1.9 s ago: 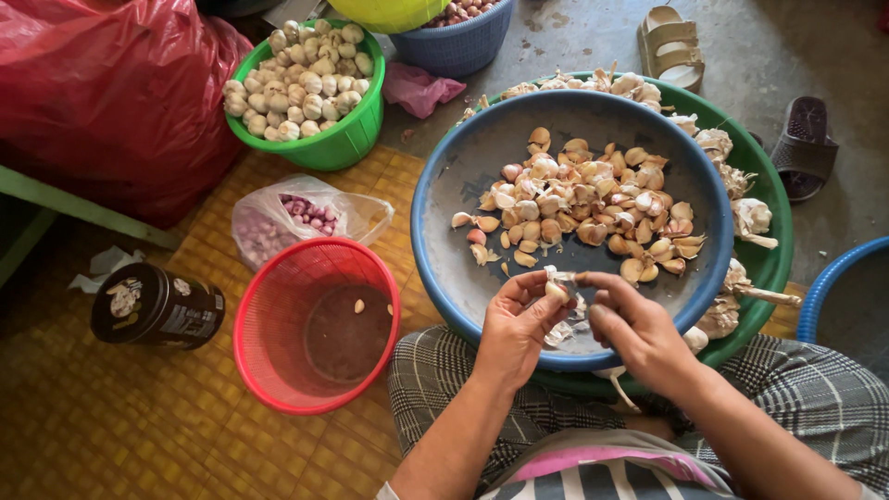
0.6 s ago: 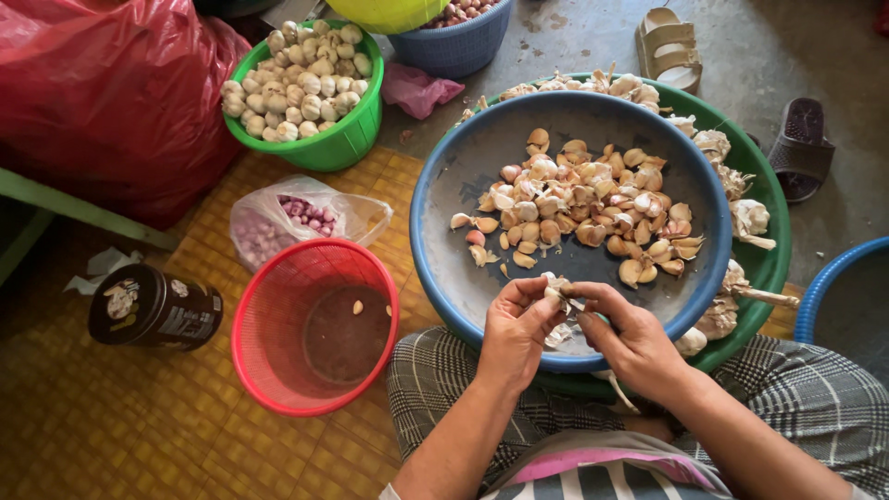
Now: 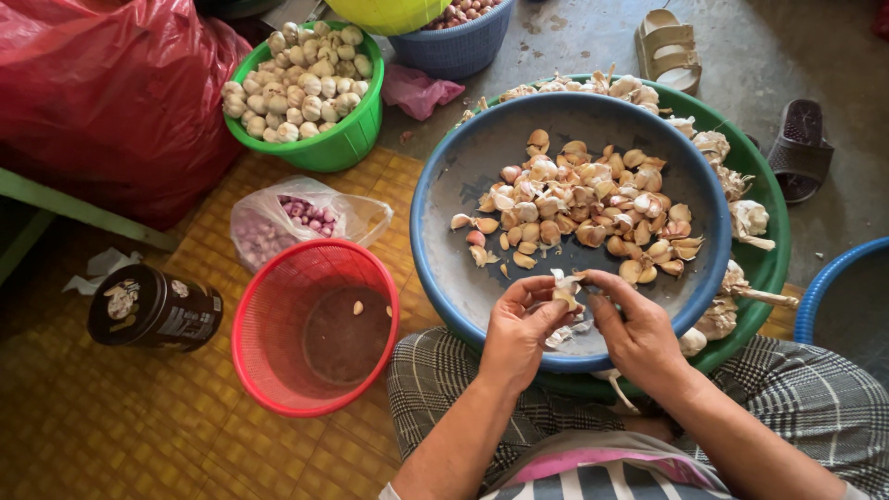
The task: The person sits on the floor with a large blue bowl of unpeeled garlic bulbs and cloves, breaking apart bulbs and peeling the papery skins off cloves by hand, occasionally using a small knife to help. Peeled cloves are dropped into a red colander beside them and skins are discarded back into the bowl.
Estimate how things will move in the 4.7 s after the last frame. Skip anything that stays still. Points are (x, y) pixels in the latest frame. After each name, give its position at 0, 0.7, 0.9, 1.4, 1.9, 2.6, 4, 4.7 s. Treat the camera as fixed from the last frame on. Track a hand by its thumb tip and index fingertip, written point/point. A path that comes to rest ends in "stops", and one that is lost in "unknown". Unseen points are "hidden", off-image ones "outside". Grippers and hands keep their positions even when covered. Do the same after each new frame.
small green-handled knife: (589, 287) (589, 313) (588, 313) (594, 293) (595, 290) (583, 281) (585, 287) (579, 256)
garlic clove: (564, 294) (568, 292) (569, 294) (571, 301) (565, 295) (560, 296) (381, 295) (370, 341)
garlic clove: (460, 221) (460, 221) (460, 221) (460, 221) (460, 221) (460, 221) (460, 221) (497, 233)
left hand: (558, 304)/(555, 281) (564, 305)/(560, 292) (567, 309)/(563, 296) (566, 308)/(565, 295) (566, 304)/(567, 287) (558, 306)/(557, 285) (414, 287)/(392, 272) (507, 235)/(501, 229)
right hand: (594, 300)/(586, 277) (596, 304)/(573, 287) (592, 303)/(572, 290) (597, 298)/(578, 288) (595, 300)/(585, 284) (594, 311)/(583, 279) (574, 300)/(576, 275) (579, 283)/(573, 251)

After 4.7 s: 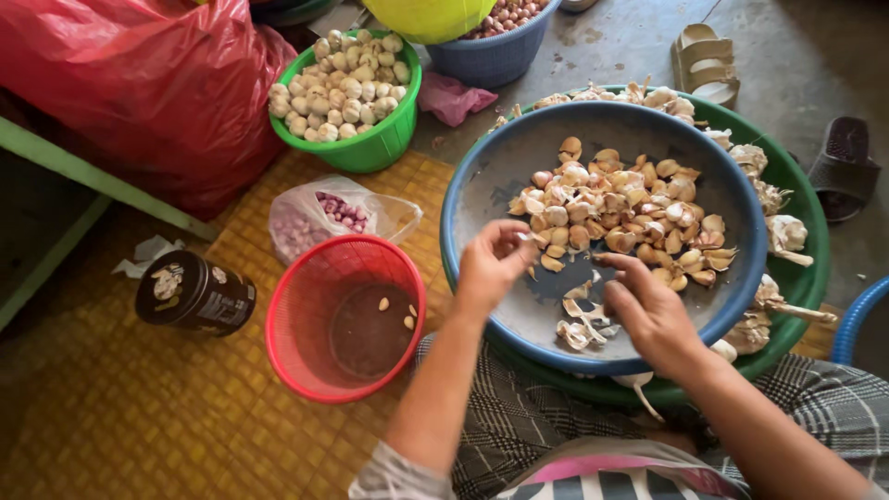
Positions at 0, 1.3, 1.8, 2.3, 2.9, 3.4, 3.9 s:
small green-handled knife: (606, 264) (603, 285) (609, 261) (604, 272) (598, 285) (605, 279) (608, 289)
garlic clove: (524, 237) (596, 291) (601, 265) (583, 274) (581, 281) stops
left hand: (534, 240)/(528, 234) (600, 297)/(589, 283) (594, 266)/(600, 264) (578, 283)/(575, 265) (578, 287)/(575, 275) stops
right hand: (605, 291)/(600, 259) (604, 277)/(597, 279) (617, 253)/(611, 265) (624, 282)/(612, 257) (610, 306)/(599, 279) (615, 298)/(605, 277) (615, 308)/(606, 282)

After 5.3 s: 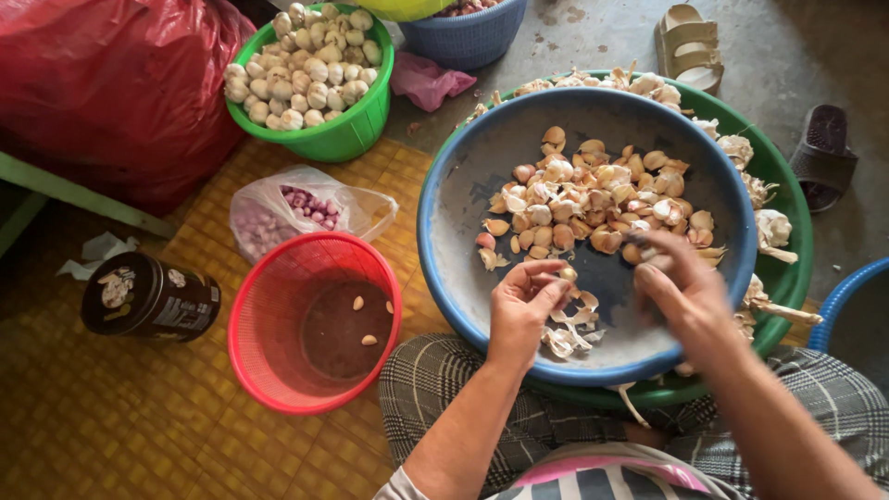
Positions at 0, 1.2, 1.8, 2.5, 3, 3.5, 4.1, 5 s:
small green-handled knife: (647, 256) (613, 258) (590, 295) (596, 291) (587, 299) stops
left hand: (560, 283)/(560, 269) (570, 282)/(572, 273) (569, 286)/(563, 272) (586, 297)/(578, 289) (575, 289)/(572, 282) stops
right hand: (635, 278)/(629, 248) (590, 262)/(584, 267) (596, 287)/(577, 273) (601, 285)/(586, 281) (592, 286)/(579, 280) stops

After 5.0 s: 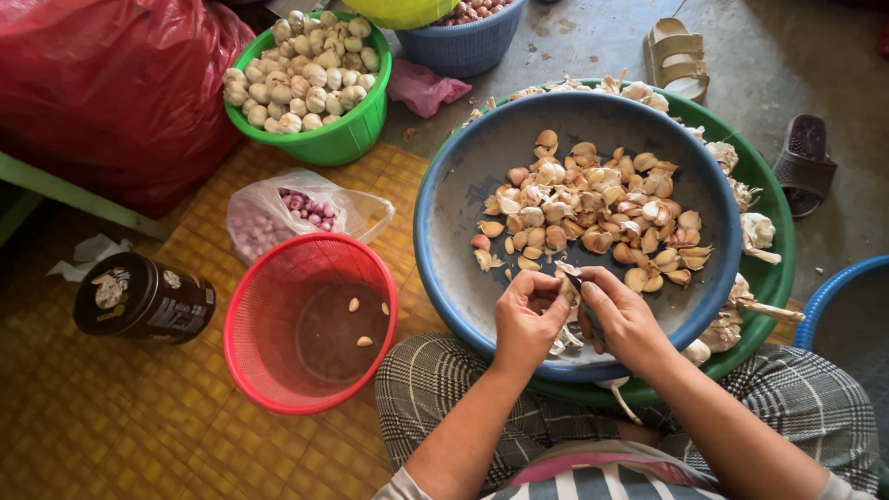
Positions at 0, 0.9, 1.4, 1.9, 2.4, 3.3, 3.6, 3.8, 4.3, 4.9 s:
small green-handled knife: (583, 297) (578, 282) (591, 280) (587, 286) stops
left hand: (571, 291)/(562, 288) (567, 295)/(562, 287) (560, 291)/(555, 283) (561, 295)/(558, 286) (565, 295)/(558, 284) (552, 287)/(544, 280) (553, 294)/(548, 279) (552, 294)/(548, 277) (555, 293)/(549, 286) (556, 295)/(549, 286)

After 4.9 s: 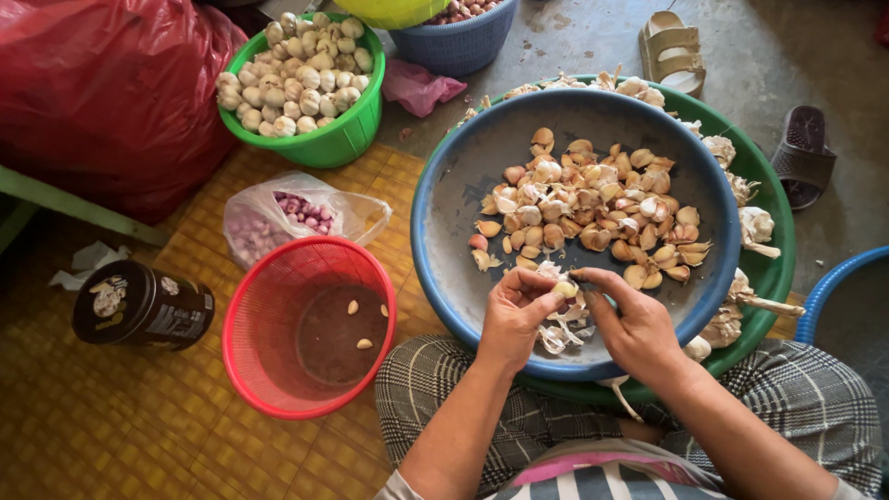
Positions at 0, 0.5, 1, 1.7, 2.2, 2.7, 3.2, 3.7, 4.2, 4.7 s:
small green-handled knife: (583, 286) (585, 285) (584, 285) (609, 266) (567, 280) (579, 273) (582, 259) (584, 276) (568, 283) (571, 283)
garlic clove: (564, 290) (566, 294) (561, 292) (559, 289) (502, 281) (302, 326) stops
pinkish garlic clove: (478, 242) (478, 242) (478, 242) (478, 242) (478, 242) (502, 245) (526, 248) (552, 272) (558, 282) (561, 286)
left hand: (555, 293)/(548, 284) (557, 297)/(553, 284) (559, 301)/(548, 277) (550, 288)/(556, 270) (501, 274)/(499, 266) (479, 236)/(489, 224) (518, 243)/(521, 229) (552, 279)/(547, 264) (560, 293)/(555, 282) (549, 283)/(556, 276)
right hand: (590, 296)/(580, 274) (593, 295)/(583, 274) (590, 298)/(582, 274) (582, 293)/(594, 243) (559, 292)/(559, 288) (564, 291)/(564, 273) (565, 281)/(562, 263) (586, 277)/(571, 258) (573, 285)/(571, 272) (581, 273)/(568, 279)

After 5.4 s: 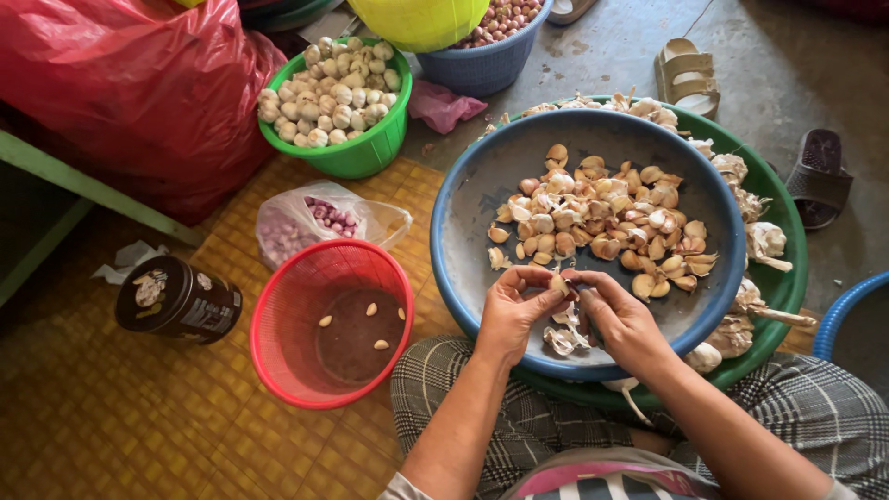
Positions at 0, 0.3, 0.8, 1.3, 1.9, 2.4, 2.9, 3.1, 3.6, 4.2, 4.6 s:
small green-handled knife: (579, 289) (580, 286) (583, 288) (591, 281) (612, 272) (609, 274) (609, 278) (600, 289) (608, 283) (614, 281) (590, 287)
pinkish garlic clove: (558, 283) (560, 284) (563, 291) (563, 285) (571, 294) (570, 301) (567, 294) (569, 295) (573, 296) (558, 300) (539, 285)
left hand: (554, 290)/(547, 276) (554, 288)/(553, 276) (567, 298)/(556, 280) (562, 293)/(559, 279) (573, 306)/(567, 286) (575, 312)/(574, 295) (572, 306)/(569, 284) (569, 300)/(571, 291) (576, 307)/(570, 290) (553, 296)/(562, 291) (534, 285)/(536, 282)
right hand: (585, 296)/(567, 279) (591, 291)/(571, 276) (588, 296)/(574, 283) (594, 293)/(582, 274) (588, 294)/(593, 257) (586, 290)/(591, 259) (583, 303)/(587, 255) (580, 307)/(578, 264) (586, 300)/(586, 262) (597, 291)/(597, 263) (582, 297)/(583, 276)

